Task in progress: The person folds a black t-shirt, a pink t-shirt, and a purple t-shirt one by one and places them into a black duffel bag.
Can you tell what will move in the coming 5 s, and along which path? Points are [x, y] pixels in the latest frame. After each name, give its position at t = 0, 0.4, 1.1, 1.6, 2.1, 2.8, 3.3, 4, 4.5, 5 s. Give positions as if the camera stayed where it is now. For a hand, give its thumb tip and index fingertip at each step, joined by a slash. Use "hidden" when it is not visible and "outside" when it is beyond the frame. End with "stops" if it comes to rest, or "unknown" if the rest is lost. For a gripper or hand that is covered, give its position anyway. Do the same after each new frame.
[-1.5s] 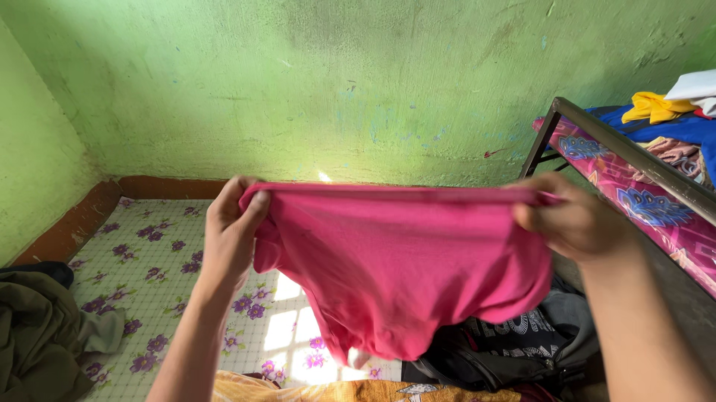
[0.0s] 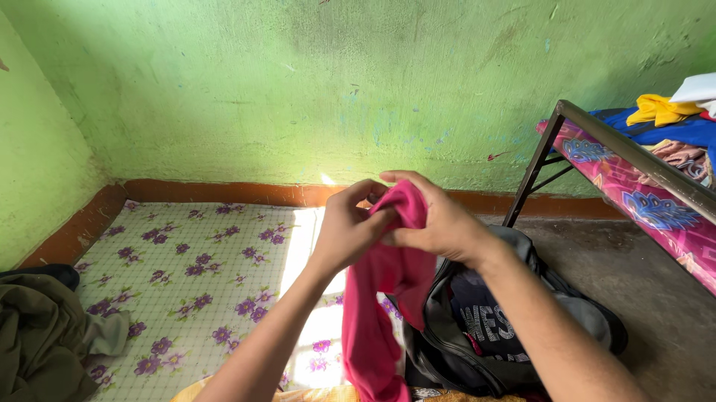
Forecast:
pink t-shirt: [383, 279] [387, 275] [405, 266] [385, 301] [362, 299] [398, 292] [358, 308] [390, 254] [383, 270] [358, 294]
left hand: [388, 214]/[390, 200] [378, 239]/[370, 235] [306, 208]/[313, 209] [331, 211]/[337, 207] [374, 258]/[360, 245] [330, 195]/[335, 189] [391, 212]/[370, 158] [358, 194]/[363, 198] [347, 170]/[353, 176] [396, 198]/[389, 188]
right hand: [390, 240]/[383, 180] [423, 183]/[416, 171] [490, 213]/[482, 206] [460, 227]/[454, 195] [398, 255]/[397, 248] [428, 244]/[425, 239] [382, 243]/[370, 192] [432, 193]/[427, 188] [439, 203]/[425, 190] [390, 237]/[373, 184]

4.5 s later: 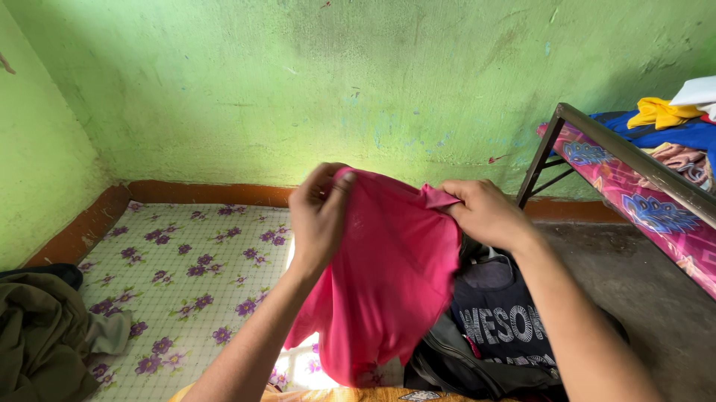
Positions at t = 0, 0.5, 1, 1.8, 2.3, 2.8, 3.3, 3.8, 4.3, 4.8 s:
pink t-shirt: [383, 274] [357, 297] [405, 281] [397, 274] [388, 270] [399, 275] [382, 230] [388, 216] [363, 245] [373, 211]
left hand: [347, 174]/[352, 179] [395, 201]/[388, 192] [388, 276]/[381, 266] [310, 213]/[304, 215] [294, 179]/[302, 177] [306, 167]/[302, 176] [272, 146]/[271, 140] [243, 118]/[252, 119] [224, 96]/[237, 129] [212, 95]/[218, 108]
right hand: [438, 206]/[425, 194] [389, 241]/[372, 188] [429, 177]/[418, 178] [468, 213]/[477, 192] [497, 206]/[500, 204] [482, 210]/[474, 196] [534, 163]/[524, 152] [529, 134]/[519, 132] [520, 173]/[506, 165] [589, 108]/[582, 123]

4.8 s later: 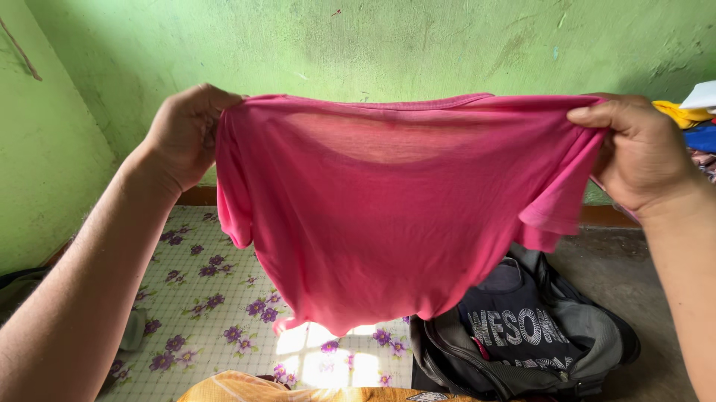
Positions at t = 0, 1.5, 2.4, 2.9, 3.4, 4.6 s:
pink t-shirt: [380, 207] [371, 229] [351, 253] [334, 249] [328, 297] [329, 309]
left hand: [231, 97]/[236, 109] [195, 104]/[193, 96] [145, 144]/[146, 139] [270, 160]/[262, 150] [292, 308]/[273, 296] [291, 334]/[289, 337]
right hand: [589, 107]/[582, 122] [525, 141]/[515, 144] [553, 179]/[544, 177] [393, 163]/[396, 162] [356, 316]/[360, 300] [322, 370]/[330, 354]

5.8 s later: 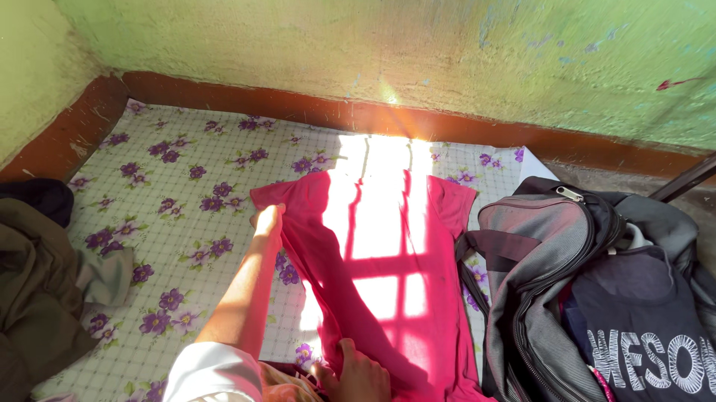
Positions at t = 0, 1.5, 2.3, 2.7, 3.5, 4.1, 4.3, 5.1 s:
pink t-shirt: [380, 279] [394, 299] [398, 255] [396, 250] [388, 282] [382, 277] [384, 284] [381, 273]
left hand: [281, 204]/[274, 208] [331, 317]/[330, 288] [390, 220]/[376, 193] [371, 278]/[356, 252] [323, 358]/[320, 332] [305, 368]/[308, 334] [302, 378]/[308, 352] [444, 360]/[435, 351]
right hand: [323, 365]/[343, 354] [368, 392]/[375, 363] [394, 268]/[409, 239] [383, 310]/[401, 274] [406, 401]/[398, 393] [344, 369]/[337, 358] [339, 375]/[336, 375] [443, 211]/[461, 201]

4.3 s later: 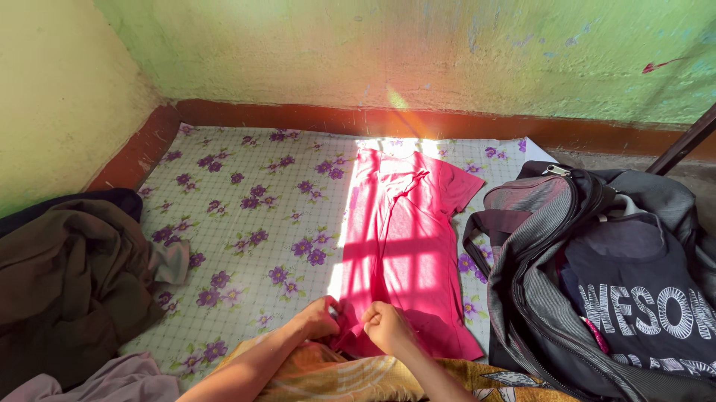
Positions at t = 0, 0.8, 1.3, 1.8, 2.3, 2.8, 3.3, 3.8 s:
pink t-shirt: [403, 251] [402, 250] [407, 247] [398, 244] [394, 245] [393, 252] [396, 255] [403, 281]
left hand: [336, 331]/[340, 313] [463, 323]/[455, 316] [467, 328]/[457, 320] [452, 305]/[449, 302] [431, 323]/[425, 309] [421, 334]/[430, 329] [364, 316]/[353, 312] [388, 340]/[372, 333]
right hand: [366, 326]/[364, 326] [457, 192]/[474, 183] [472, 182]/[478, 184] [406, 184]/[403, 174] [432, 268]/[444, 263] [428, 324]/[430, 313] [423, 331]/[430, 323] [451, 340]/[463, 327]

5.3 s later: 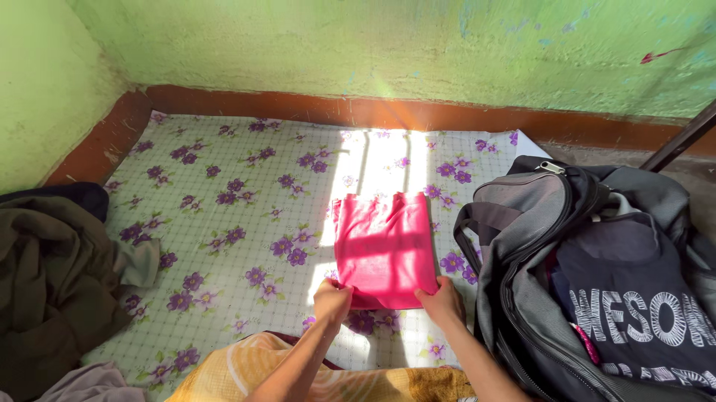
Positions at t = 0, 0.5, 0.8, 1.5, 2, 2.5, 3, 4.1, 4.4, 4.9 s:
pink t-shirt: [384, 251] [391, 290] [391, 288] [389, 235] [392, 255] [395, 258] [384, 274] [365, 287] [361, 283] [375, 300]
left hand: [350, 286]/[343, 285] [361, 281]/[338, 279] [364, 256]/[336, 258] [350, 184]/[355, 185] [345, 299]/[353, 295] [363, 295]/[345, 284] [313, 255]/[314, 243] [311, 268]/[298, 251] [344, 279]/[305, 283] [364, 275]/[370, 281]
right hand: [417, 291]/[437, 279] [425, 286]/[447, 277] [416, 262]/[441, 258] [414, 195]/[419, 190] [446, 307]/[426, 300] [431, 292]/[444, 276] [369, 312]/[371, 303] [417, 302]/[427, 288] [391, 283]/[410, 269] [406, 312]/[395, 287]

